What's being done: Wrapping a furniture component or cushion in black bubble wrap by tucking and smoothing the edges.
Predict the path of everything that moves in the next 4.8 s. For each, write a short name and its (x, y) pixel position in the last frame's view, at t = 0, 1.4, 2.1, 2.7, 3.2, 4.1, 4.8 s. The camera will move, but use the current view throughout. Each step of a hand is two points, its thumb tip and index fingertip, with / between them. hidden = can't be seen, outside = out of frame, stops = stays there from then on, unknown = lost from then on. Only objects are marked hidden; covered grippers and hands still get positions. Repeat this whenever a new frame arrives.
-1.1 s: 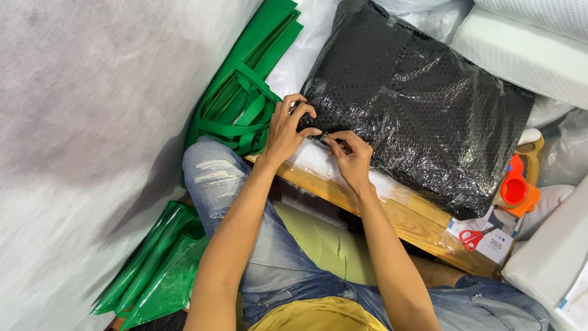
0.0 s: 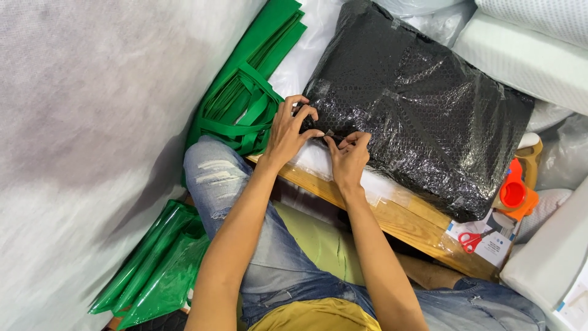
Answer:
black bubble-wrapped cushion: (419, 109) (432, 115) (430, 117) (470, 104) (428, 161) (434, 157) (412, 149)
left hand: (324, 132)/(315, 119) (327, 116)/(311, 90) (352, 52)/(325, 54) (376, 54)/(347, 39) (309, 69)/(305, 71) (381, 144)/(389, 115) (398, 124)/(403, 97)
right hand: (327, 138)/(347, 138) (419, 155)/(422, 162) (510, 153)/(511, 161) (542, 171)/(546, 165) (525, 227)/(519, 220) (470, 198)/(488, 182) (439, 154)/(462, 139)

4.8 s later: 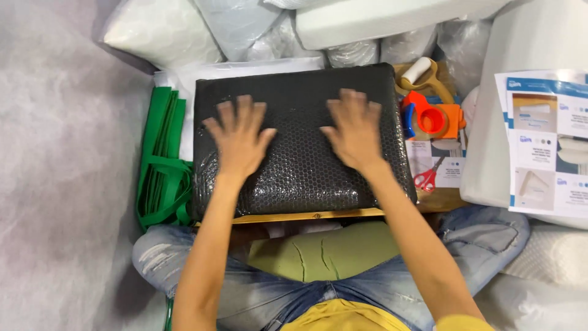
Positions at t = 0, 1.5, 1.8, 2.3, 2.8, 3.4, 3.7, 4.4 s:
black bubble-wrapped cushion: (300, 141) (299, 146) (297, 149) (298, 147) (286, 149) (299, 123) (321, 174) (318, 168)
left hand: (269, 132)/(257, 110) (285, 156)/(268, 128) (280, 162)/(261, 136) (233, 161)/(210, 144) (201, 160)/(188, 166) (156, 193)/(162, 181) (185, 205)/(197, 198) (174, 187)/(190, 179)
right hand: (328, 128)/(335, 103) (314, 160)/(317, 128) (318, 163)/(328, 130) (363, 152)/(377, 136) (364, 154)/(391, 148) (432, 184)/(461, 149) (448, 192)/(464, 158) (456, 171)/(464, 143)

